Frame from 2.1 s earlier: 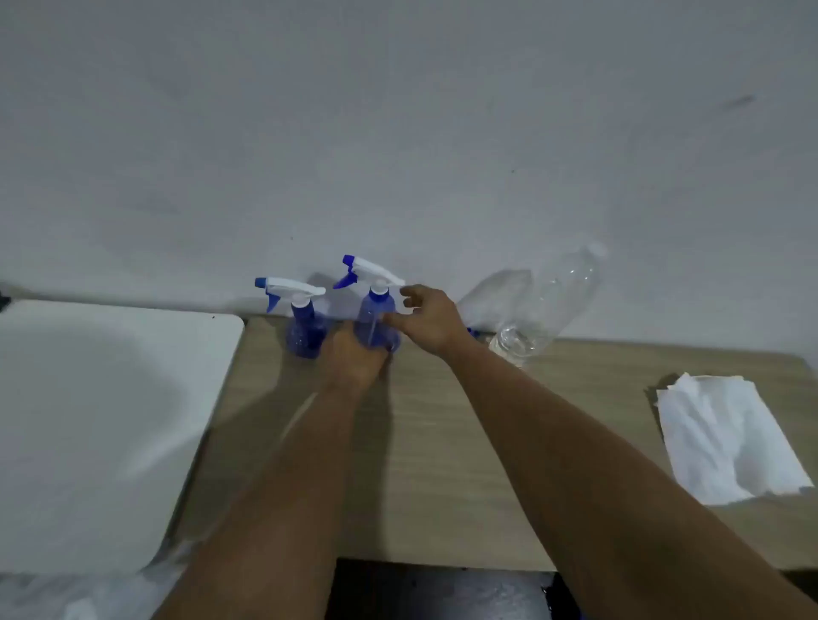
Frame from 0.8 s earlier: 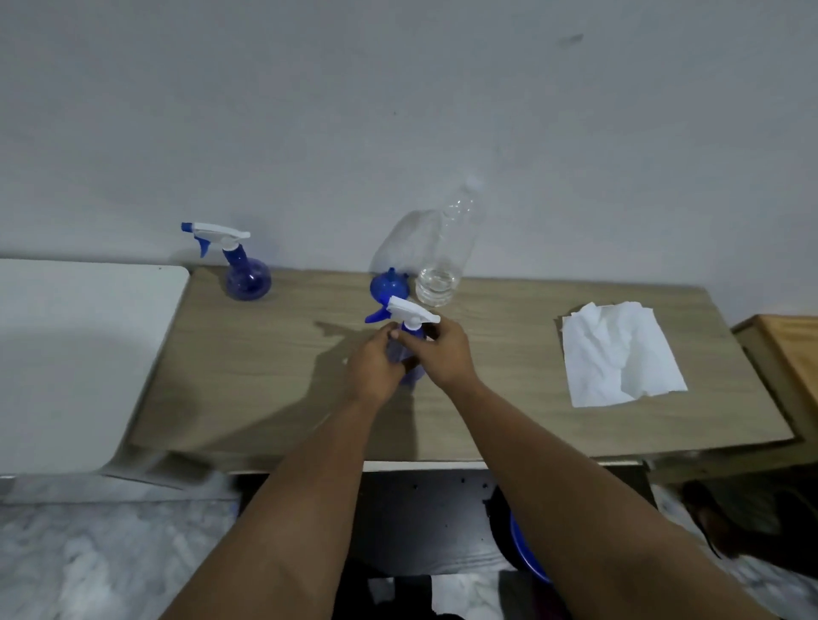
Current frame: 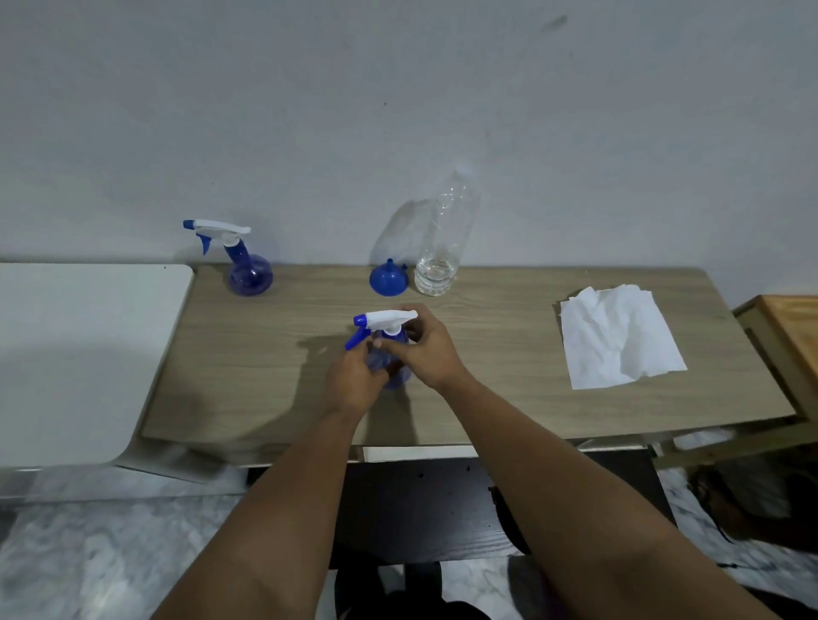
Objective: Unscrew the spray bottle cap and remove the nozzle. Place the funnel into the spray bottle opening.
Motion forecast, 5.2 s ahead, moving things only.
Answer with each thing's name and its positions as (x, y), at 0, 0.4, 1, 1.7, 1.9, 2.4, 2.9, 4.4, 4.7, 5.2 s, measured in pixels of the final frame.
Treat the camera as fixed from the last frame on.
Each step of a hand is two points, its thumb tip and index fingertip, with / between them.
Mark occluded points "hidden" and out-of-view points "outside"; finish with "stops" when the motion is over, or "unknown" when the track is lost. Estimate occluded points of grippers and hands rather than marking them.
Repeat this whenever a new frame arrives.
translucent blue spray bottle body: (390, 363) (387, 364) (384, 365) (385, 365) (388, 359) (383, 361) (381, 362) (367, 343) (370, 347) (376, 369)
white and blue spray nozzle with tube: (385, 322) (382, 325) (381, 323) (393, 314) (399, 280) (447, 262) (426, 355) (418, 361) stops
blue plastic funnel: (389, 277) (389, 277) (389, 277) (389, 277) (389, 277) (389, 277) (389, 277) (380, 302) (379, 303) (374, 280)
left hand: (386, 370)/(384, 346) (384, 363)/(381, 354) (377, 364)/(376, 360) (394, 362)/(382, 349) (399, 363)/(389, 339) (396, 367)/(380, 344) (393, 367)/(373, 337) (379, 343)/(365, 324) (382, 352)/(364, 329) (383, 372)/(377, 361)
right hand: (383, 345)/(392, 324) (383, 347)/(388, 327) (379, 343)/(387, 323) (392, 330)/(390, 317) (392, 299)/(397, 289) (441, 273)/(448, 270) (441, 361)/(441, 355) (384, 315)/(391, 279) (374, 320)/(388, 295) (349, 285)/(374, 254)

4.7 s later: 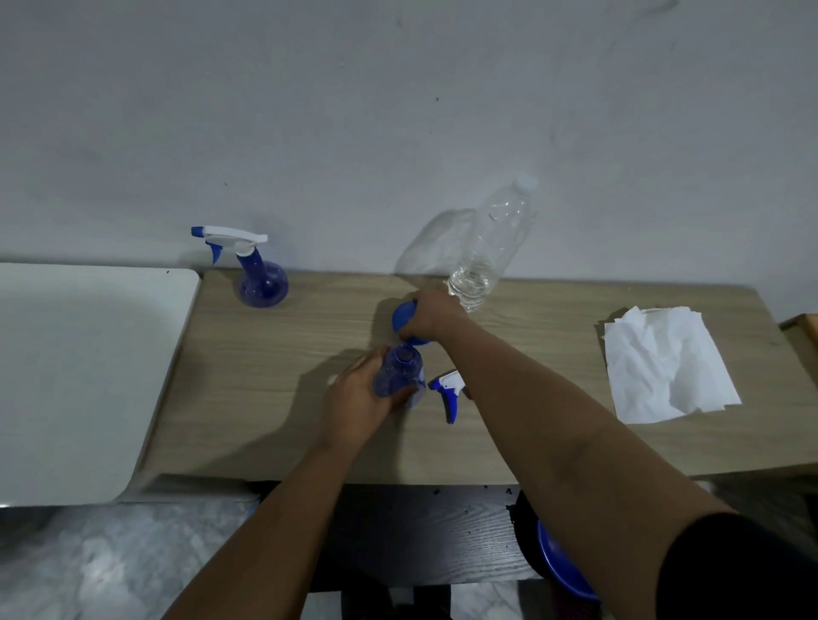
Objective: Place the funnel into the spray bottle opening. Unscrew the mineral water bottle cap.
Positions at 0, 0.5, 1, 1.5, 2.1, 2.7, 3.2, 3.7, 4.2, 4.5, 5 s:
translucent blue spray bottle body: (401, 376) (409, 401) stops
blue plastic funnel: (408, 321) (418, 313) (420, 366) stops
clear plastic mineral water bottle: (493, 245) (493, 245) (493, 245) (493, 245) (493, 245) (501, 233) (524, 250) (555, 327) stops
small white bottle cap: (525, 183) (525, 183) (525, 183) (525, 183) (525, 183) (548, 190) (568, 195) (622, 271) (606, 282) (602, 285) (608, 275)
left hand: (419, 387)/(395, 356) (419, 409)/(414, 398) (426, 420)/(408, 397) (415, 415)/(407, 389) (483, 487)/(462, 494) (547, 254)/(480, 236) (560, 261)/(505, 243) (592, 343)/(532, 308) (579, 357)/(537, 320) (601, 358)/(545, 306) (600, 348)/(553, 306)
right hand: (402, 340)/(416, 310) (392, 320)/(420, 281) (411, 401)/(434, 364) (402, 434)/(432, 348) (530, 299)/(519, 302) (517, 191)/(527, 154) (556, 207)/(562, 181) (597, 282)/(606, 260) (587, 286)/(595, 275) (582, 291)/(590, 274) (584, 287)/(606, 268)

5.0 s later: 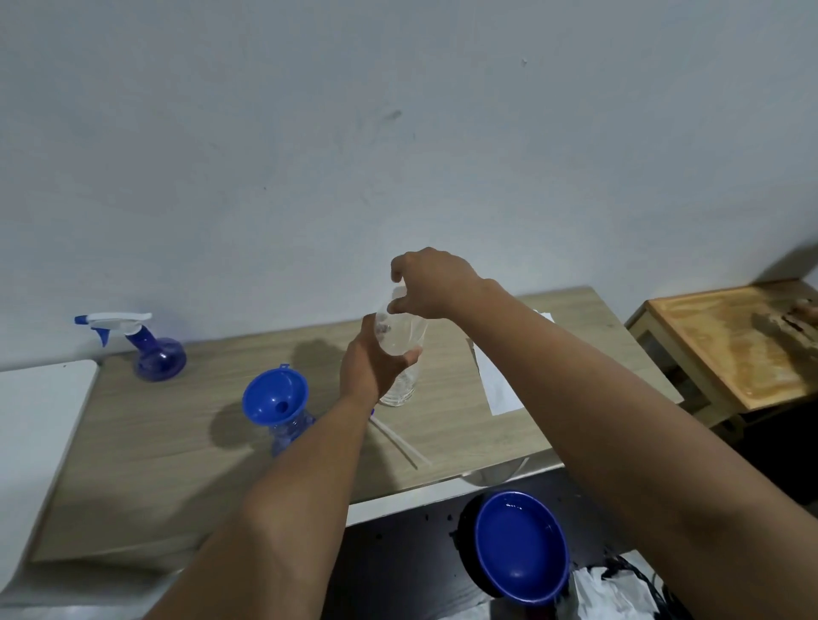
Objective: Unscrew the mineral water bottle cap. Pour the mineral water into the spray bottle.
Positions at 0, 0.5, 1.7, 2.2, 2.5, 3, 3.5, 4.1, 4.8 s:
translucent blue spray bottle body: (291, 433) (291, 433) (291, 433) (291, 433) (291, 433) (293, 439) (300, 423) stops
clear plastic mineral water bottle: (399, 343) (400, 343) (399, 341) (402, 341) (395, 352) (391, 345) (383, 328) (373, 356) (389, 368)
small white bottle cap: (399, 290) hidden (425, 389) stops
left hand: (422, 348)/(388, 324) (422, 350)/(388, 325) (423, 350)/(384, 323) (427, 358)/(382, 322) (386, 385)/(369, 366) (311, 461)/(272, 448) (317, 432)/(293, 404) (318, 431)/(296, 406) (311, 421)/(292, 400)
right hand: (386, 302)/(404, 286) (394, 295)/(411, 286) (421, 393)/(419, 389) (445, 337)/(433, 326) (400, 322)/(427, 294) (361, 351)/(406, 307) (358, 338)/(394, 299) (353, 379)/(347, 316) (369, 392)/(351, 330)

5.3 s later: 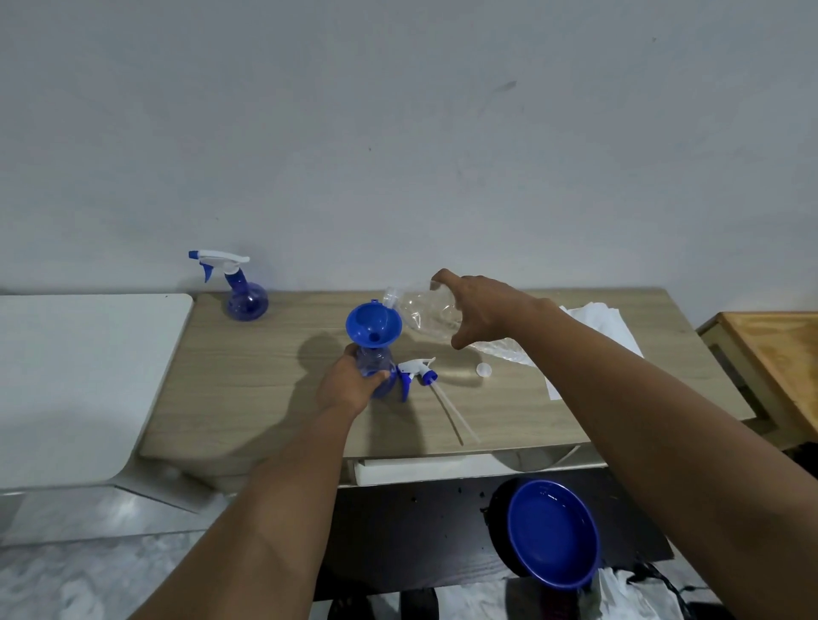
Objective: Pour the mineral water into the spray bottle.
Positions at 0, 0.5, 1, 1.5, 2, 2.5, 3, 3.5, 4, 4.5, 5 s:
right hand: (456, 343)/(435, 288) (460, 346)/(436, 289) (456, 346)/(432, 291) (459, 346)/(435, 290) (460, 346)/(434, 291) (461, 345)/(434, 289) (459, 347)/(433, 291) (462, 346)/(436, 291) (461, 346)/(434, 291) (458, 350)/(434, 293) (445, 324)/(461, 270)

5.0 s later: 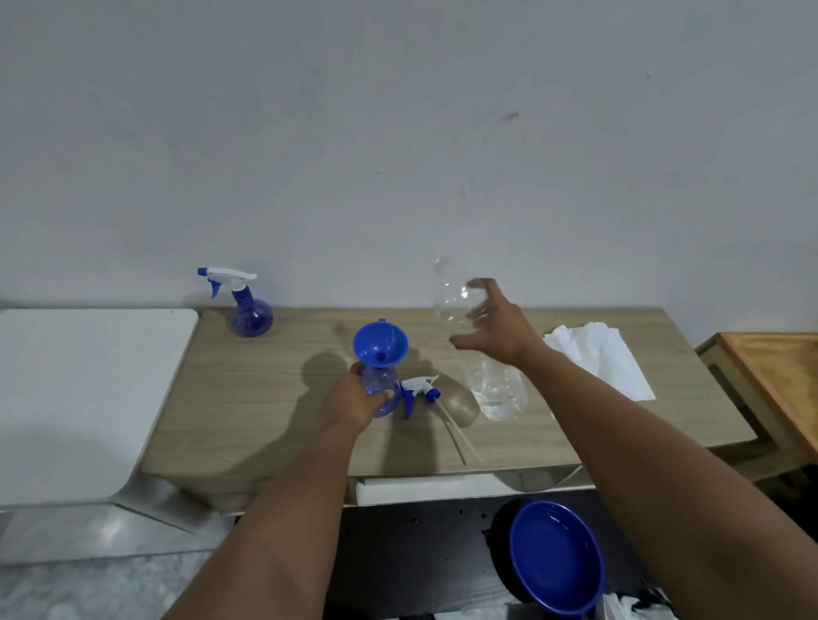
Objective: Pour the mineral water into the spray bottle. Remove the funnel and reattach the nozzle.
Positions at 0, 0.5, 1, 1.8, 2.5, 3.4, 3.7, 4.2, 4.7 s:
blue plastic funnel: (380, 344) (380, 344) (380, 344) (376, 345) (401, 325) (402, 343) (399, 345) (405, 348) (405, 348)
clear plastic mineral water bottle: (477, 340) (475, 292) (469, 307) stops
right hand: (449, 343)/(466, 290) (454, 295)/(487, 264) (448, 318)/(490, 287) (360, 365)/(378, 332) (385, 333)/(401, 322) (391, 371)/(411, 341) (389, 372)/(412, 347) (434, 377)/(436, 371) (427, 393)/(440, 399)

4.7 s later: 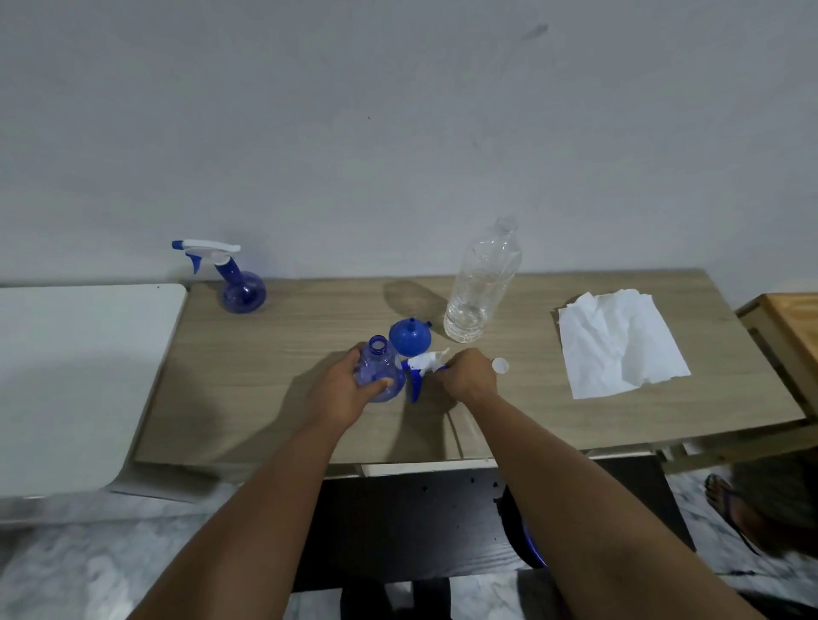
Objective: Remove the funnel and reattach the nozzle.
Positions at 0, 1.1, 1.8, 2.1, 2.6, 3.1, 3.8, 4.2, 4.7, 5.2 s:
white and blue spray nozzle with tube: (424, 366) (356, 311) (372, 324) (385, 322) (388, 330) (382, 330) (387, 327) (389, 329) (389, 330) (380, 327)
right hand: (434, 374)/(449, 379) (377, 336)/(375, 322) (373, 357)/(387, 331) (371, 357)/(390, 334) (375, 358)/(393, 340) (379, 357)/(390, 341) (383, 356)/(393, 345) (374, 358)/(392, 344) (366, 360)/(394, 339) (375, 353)/(380, 348)

